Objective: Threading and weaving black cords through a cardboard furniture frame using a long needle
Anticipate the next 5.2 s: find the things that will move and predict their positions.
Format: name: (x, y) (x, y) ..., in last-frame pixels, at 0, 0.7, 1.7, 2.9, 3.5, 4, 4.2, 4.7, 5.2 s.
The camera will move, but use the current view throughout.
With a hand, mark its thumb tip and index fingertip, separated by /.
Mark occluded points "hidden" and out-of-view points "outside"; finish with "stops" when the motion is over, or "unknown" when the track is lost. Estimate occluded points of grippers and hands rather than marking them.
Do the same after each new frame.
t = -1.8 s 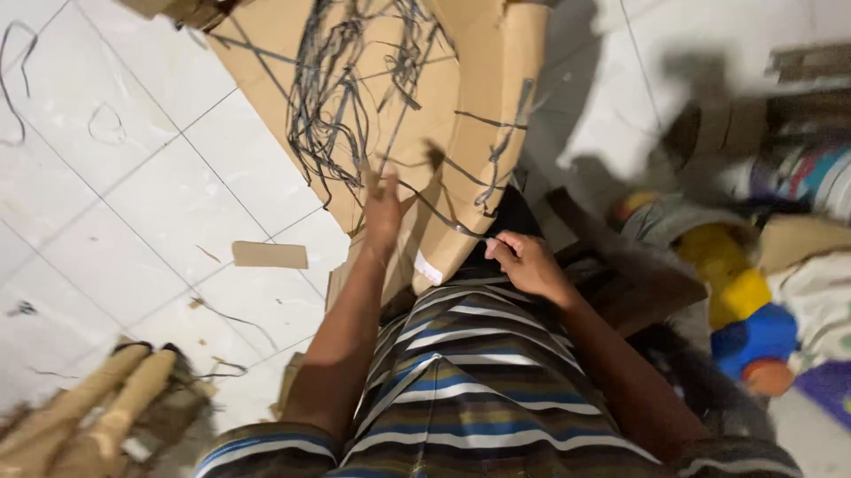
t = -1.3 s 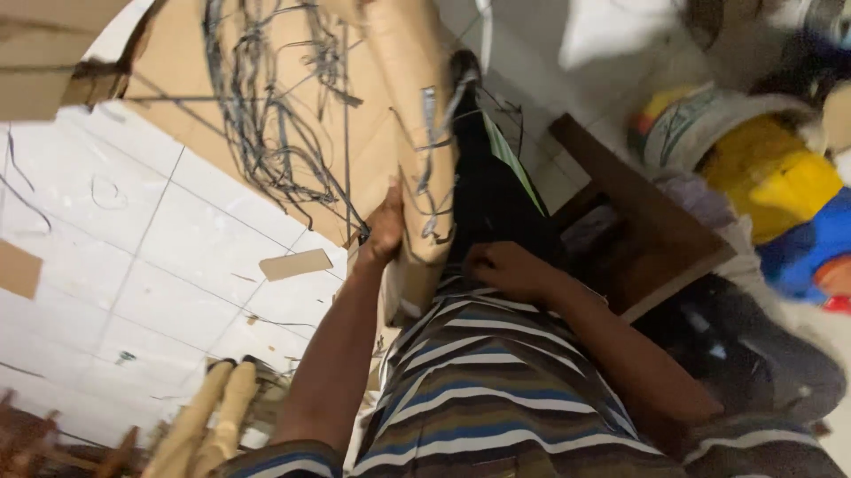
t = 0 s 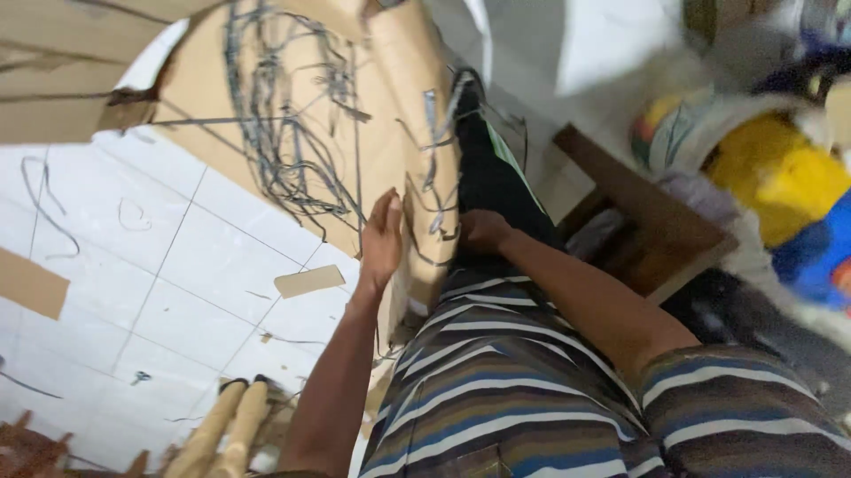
black cord strand: (432, 258) (466, 268) (439, 287) (451, 280) (430, 277) (432, 270) (434, 268) (409, 263) (418, 276)
left hand: (397, 198)/(395, 190) (454, 276)/(453, 267) (441, 283)/(447, 275) (435, 293)/(437, 293) (428, 284)/(429, 287) (428, 286)/(428, 291) (420, 272)/(420, 276) (409, 246)/(410, 253) (400, 250)/(405, 240)
right hand: (455, 235)/(452, 218) (479, 269)/(493, 279) (445, 310)/(457, 310) (475, 266)/(470, 274) (443, 289)/(425, 252) (443, 269)/(444, 271) (453, 269)/(447, 272) (426, 282)/(406, 274) (431, 293)/(425, 290)

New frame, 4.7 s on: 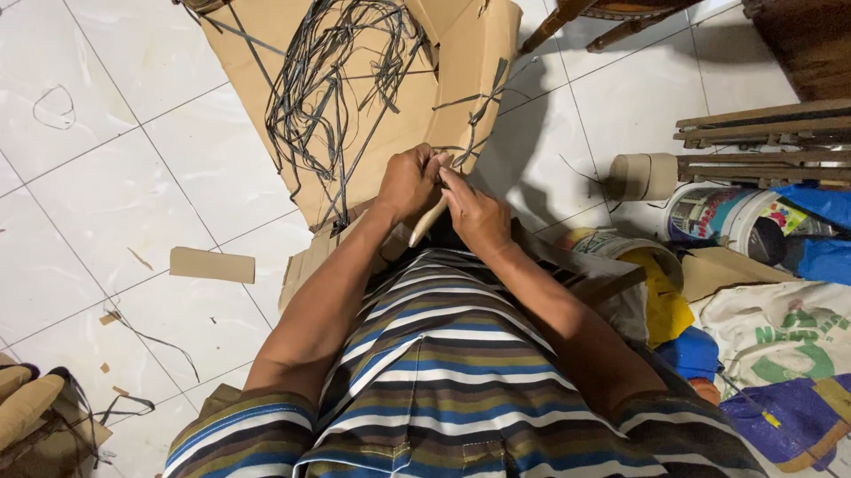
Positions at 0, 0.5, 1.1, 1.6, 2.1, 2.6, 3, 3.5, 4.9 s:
black cord strand: (437, 170) (434, 189) (455, 184) (446, 189) (452, 185) (454, 193) (457, 193) (461, 194) (445, 182)
left hand: (441, 159)/(434, 171) (431, 161)/(433, 161) (455, 186)/(449, 184) (445, 170)/(443, 190) (415, 172)/(409, 192) (435, 163)/(426, 177) (447, 191)/(437, 181) (452, 183)/(451, 194) (445, 178)/(437, 175)
right hand: (446, 189)/(440, 167) (443, 202)/(438, 199) (459, 189)/(453, 188) (452, 195)/(451, 194) (477, 193)/(478, 201) (489, 176)/(483, 191) (494, 175)/(488, 190) (494, 177)/(487, 192) (455, 193)/(451, 189)

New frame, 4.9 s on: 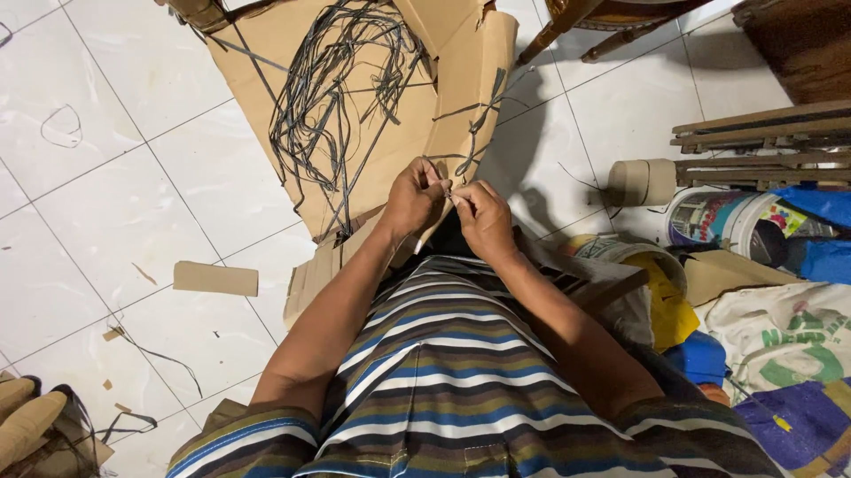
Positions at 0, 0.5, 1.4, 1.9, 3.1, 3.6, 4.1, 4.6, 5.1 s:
left hand: (447, 186)/(438, 183) (444, 193)/(429, 168) (443, 196)/(430, 171) (439, 196)/(426, 173) (442, 194)/(443, 189) (427, 212)/(414, 177) (423, 236)/(410, 215) (424, 243)/(407, 221) (425, 246)/(405, 214)
right hand: (457, 201)/(453, 196) (452, 192)/(453, 191) (453, 189)/(457, 182) (448, 194)/(443, 187) (454, 190)/(451, 190) (486, 195)/(480, 192) (488, 240)/(488, 236) (474, 221)/(475, 219) (479, 219)/(478, 218)

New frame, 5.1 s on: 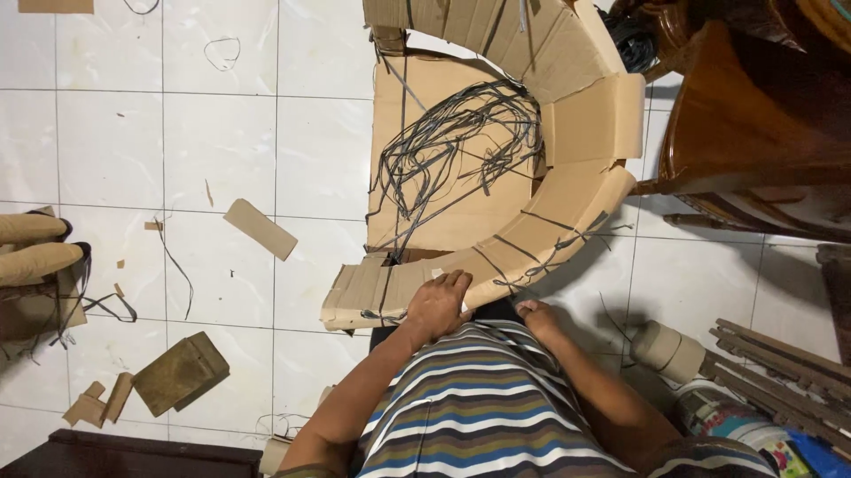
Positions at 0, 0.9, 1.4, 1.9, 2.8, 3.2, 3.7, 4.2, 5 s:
black cord strand: (503, 279) (492, 257) stops
left hand: (472, 313)/(469, 278) (260, 323)/(264, 313) unknown
right hand: (517, 308)/(516, 307) (419, 350)/(424, 341) (391, 330)/(388, 330) (420, 328)/(431, 323) (378, 299)/(394, 316) (376, 296)/(398, 314) (388, 302)/(391, 321) (387, 189)/(399, 203) outside

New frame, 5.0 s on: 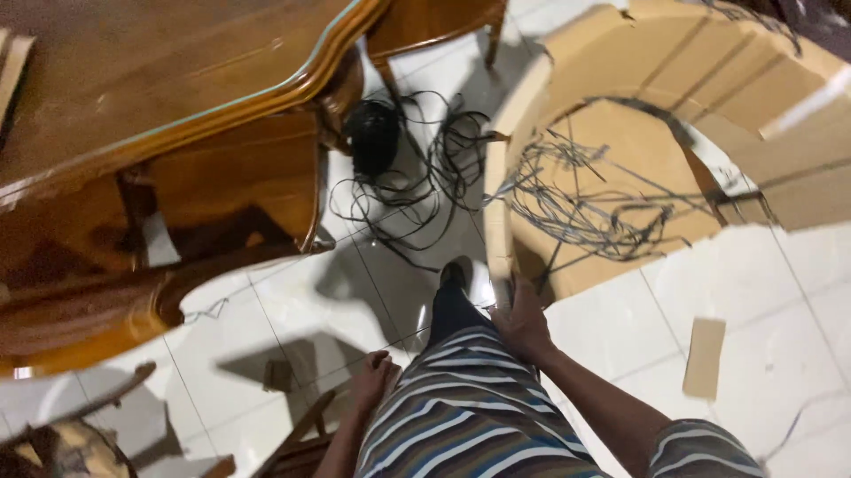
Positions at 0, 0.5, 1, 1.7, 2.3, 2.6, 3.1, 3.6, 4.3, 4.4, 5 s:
black cord strand: hidden hidden hidden hidden (612, 247) (625, 237) (617, 237) (665, 223) outside outside (608, 90)
left hand: (388, 360)/(388, 356) (368, 277)/(364, 273) (486, 77)/(487, 54) (542, 76)/(540, 48) (553, 72)/(548, 46) (557, 70)/(555, 42) (554, 72)/(550, 44) (556, 73)/(550, 49) (558, 72)/(557, 36) (572, 67)/(587, 17) (602, 112)/(600, 132)
right hand: (495, 311)/(514, 275) (493, 302)/(519, 270) (491, 286)/(521, 273) (561, 284)/(560, 282) (625, 252)/(625, 251) (648, 237)/(638, 243) (642, 236)/(636, 238) (703, 239)/(694, 238) outside outside (599, 100)/(630, 100)

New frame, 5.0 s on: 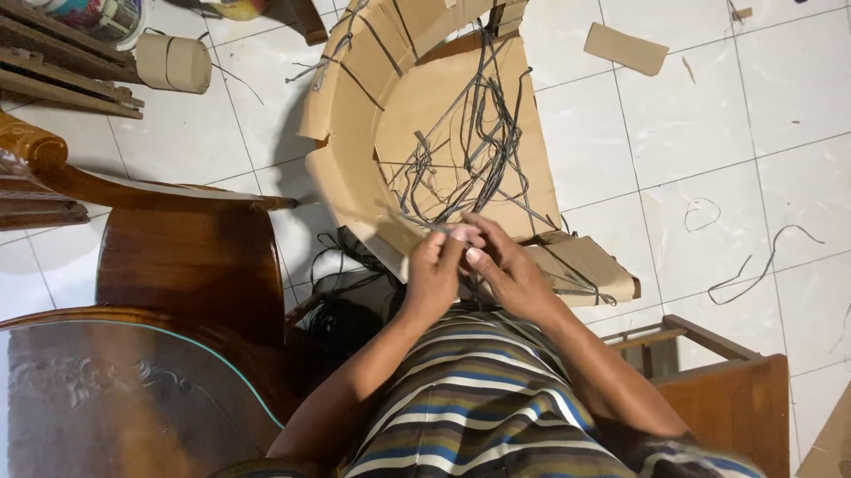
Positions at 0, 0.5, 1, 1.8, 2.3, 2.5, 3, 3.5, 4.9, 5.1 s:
black cord strand: (445, 228) (454, 242) (503, 212) (395, 188) (390, 197) (388, 200) (384, 208) (338, 210) (344, 154) (336, 148)
left hand: (462, 233)/(478, 234) (407, 226)/(421, 231) (370, 248)/(383, 250) (353, 310)/(361, 314) (356, 252)/(364, 254) (358, 226)/(372, 228) (385, 208)/(397, 212) (291, 217)/(296, 220) (345, 182)/(353, 186) (335, 166)/(349, 172)
right hand: (466, 255)/(463, 215) (494, 253)/(484, 249) (528, 213)/(517, 212) (412, 193)/(411, 196) (380, 193)/(386, 197) (374, 191)/(382, 194) (380, 191)/(391, 194) (392, 194)/(406, 198) (347, 167)/(350, 164) (354, 193)/(375, 177)

